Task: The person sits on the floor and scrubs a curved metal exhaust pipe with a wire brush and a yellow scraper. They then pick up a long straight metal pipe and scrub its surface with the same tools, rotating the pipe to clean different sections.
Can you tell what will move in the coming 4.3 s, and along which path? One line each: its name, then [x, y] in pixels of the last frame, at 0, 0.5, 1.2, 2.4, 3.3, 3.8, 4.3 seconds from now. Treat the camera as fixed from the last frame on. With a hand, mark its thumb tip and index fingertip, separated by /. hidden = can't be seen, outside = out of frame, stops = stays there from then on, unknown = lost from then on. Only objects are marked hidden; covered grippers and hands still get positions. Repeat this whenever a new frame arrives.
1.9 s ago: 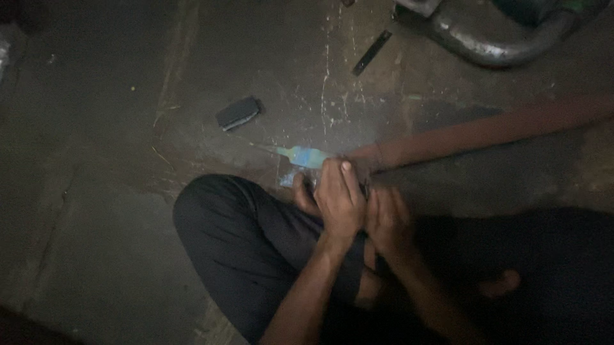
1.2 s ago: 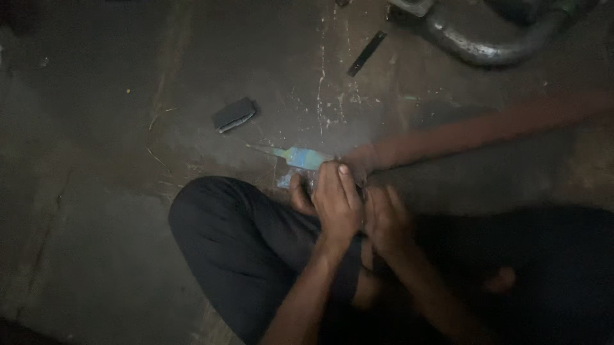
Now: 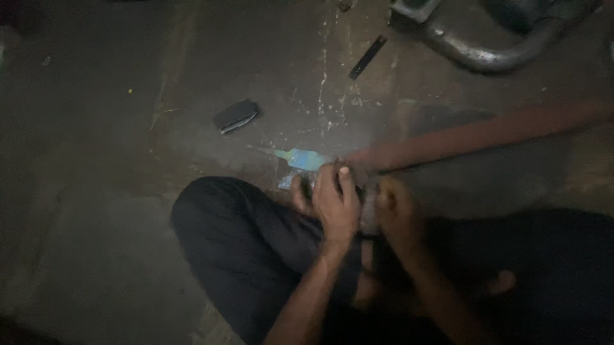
long reddish-brown metal pipe with bent end: [470, 138] [474, 134] [477, 136] [470, 135] [452, 146] [453, 141] [464, 137]
left hand: [344, 168]/[339, 163] [339, 180]/[341, 164] [342, 184]/[349, 165] [343, 186]/[348, 168] [343, 185]/[349, 167] stops
right hand: [380, 191]/[383, 184] [385, 204]/[382, 196] [383, 215]/[379, 195] [384, 205]/[379, 187] [383, 196]/[378, 184] [386, 202]/[381, 192] [386, 196]/[380, 182]

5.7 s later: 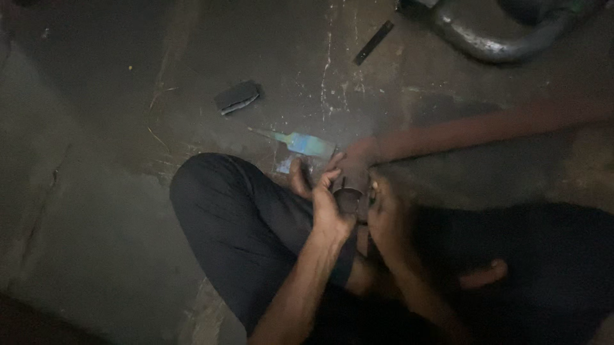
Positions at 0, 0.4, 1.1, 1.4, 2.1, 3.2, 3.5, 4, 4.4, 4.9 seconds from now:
right hand: [376, 198]/[375, 181] [378, 197]/[372, 177] [376, 212]/[369, 187] [377, 206]/[369, 188] [379, 206]/[375, 188] [378, 191]/[372, 177] [378, 191]/[375, 176] [382, 187]/[373, 178] [381, 189]/[372, 180] [386, 182]/[376, 175]

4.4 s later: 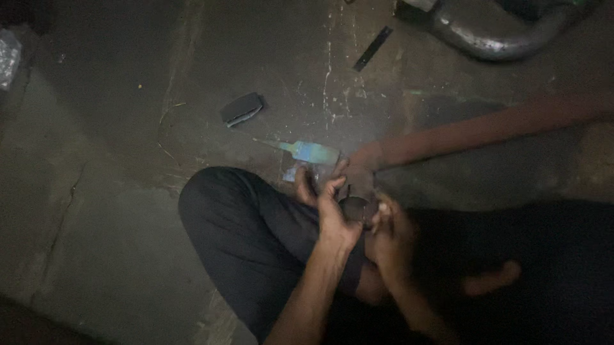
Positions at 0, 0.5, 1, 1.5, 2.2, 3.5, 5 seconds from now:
long reddish-brown metal pipe with bent end: [472, 132] [474, 135] [479, 127] [490, 129] [503, 110] [562, 66] [208, 136]
small yellow scraper: hidden hidden [487, 181] [496, 180] [491, 177] [487, 175] [416, 176]
left hand: [340, 179]/[344, 162] [341, 181]/[347, 164] [352, 167]/[340, 171] [391, 159]/[379, 133] [403, 141]/[416, 89] [372, 130]/[381, 72] [313, 168]/[286, 155]
right hand: [384, 199]/[376, 190] [388, 192]/[379, 184] [494, 183]/[479, 182] [500, 180]/[492, 173] [496, 180]/[487, 172] [496, 178]/[485, 166] [417, 172]/[416, 171]

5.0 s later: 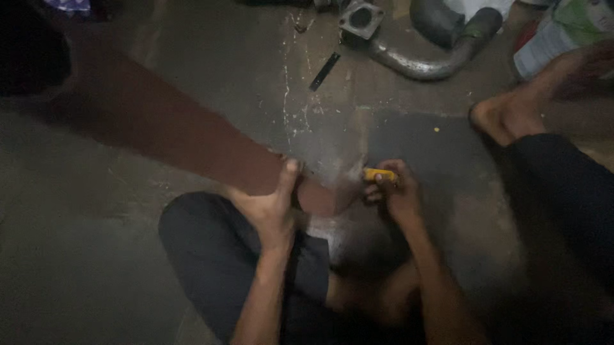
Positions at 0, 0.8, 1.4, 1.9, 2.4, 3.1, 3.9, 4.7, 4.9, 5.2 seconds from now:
long reddish-brown metal pipe with bent end: [187, 139] [188, 220] [176, 217] [179, 221] [179, 216] [180, 216] [185, 219] [186, 219] [183, 230] [182, 241]
small yellow scraper: [380, 175] [364, 164] [351, 151] [350, 161] [342, 150] [344, 158] [339, 157] hidden hidden hidden
left hand: [295, 164]/[266, 156] [128, 194]/[115, 200] [111, 205]/[103, 213] [113, 206]/[104, 211] [108, 201]/[100, 207] [109, 197]/[100, 200] [106, 201]/[104, 205] [109, 199]/[109, 204] [107, 217]/[117, 217] [114, 238]/[109, 243]
right hand: [380, 171]/[379, 170] [366, 162]/[363, 161] [350, 152]/[360, 134] [349, 160]/[354, 138] [346, 153]/[346, 132] [348, 164]/[348, 142] [345, 162]/[341, 136] [353, 170]/[348, 159] [352, 165]/[348, 158] [356, 170]/[346, 161]

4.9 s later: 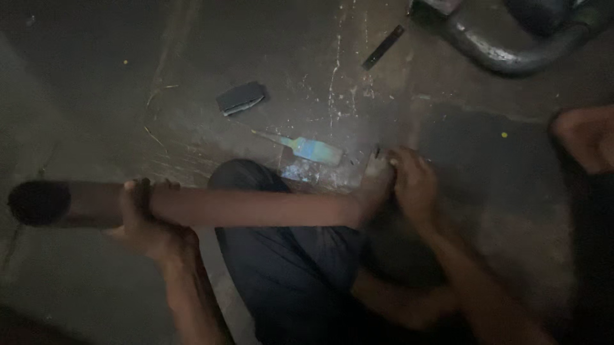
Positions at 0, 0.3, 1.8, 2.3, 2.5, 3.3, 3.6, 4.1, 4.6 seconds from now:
long reddish-brown metal pipe with bent end: [209, 207] [208, 221] [215, 215] [223, 220] [223, 217] [212, 224] stops
left hand: [132, 186]/[141, 184] [140, 212]/[132, 212] [361, 211]/[359, 199] [367, 217]/[362, 199] [367, 220]/[361, 202] [363, 219]/[362, 202] [365, 220]/[364, 196] [367, 216]/[362, 196] [365, 215]/[360, 201]
right hand: [398, 162]/[395, 154] [402, 168]/[393, 157] [415, 156]/[418, 166] [425, 177]/[418, 165] [424, 173]/[418, 160] [423, 177]/[427, 183] [417, 188]/[418, 177] [416, 181]/[417, 169] [419, 175]/[425, 178]

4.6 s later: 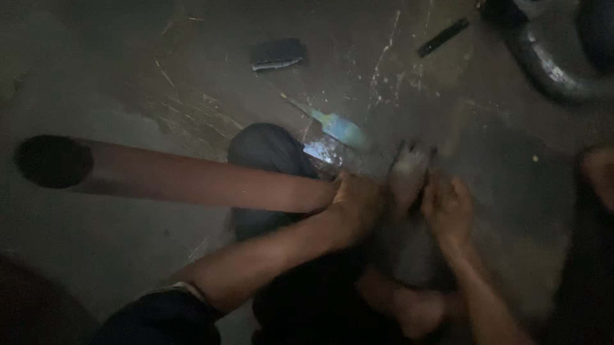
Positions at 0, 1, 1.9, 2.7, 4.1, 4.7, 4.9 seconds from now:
small yellow scraper: hidden [448, 178] [442, 165] [439, 163] [430, 162] [431, 159] [432, 153]
right hand: [431, 187]/[435, 192] [440, 185]/[447, 176] [432, 172]/[452, 154] [430, 170]/[448, 155] [424, 168]/[439, 147] [423, 163]/[444, 144] [428, 157]/[443, 138]

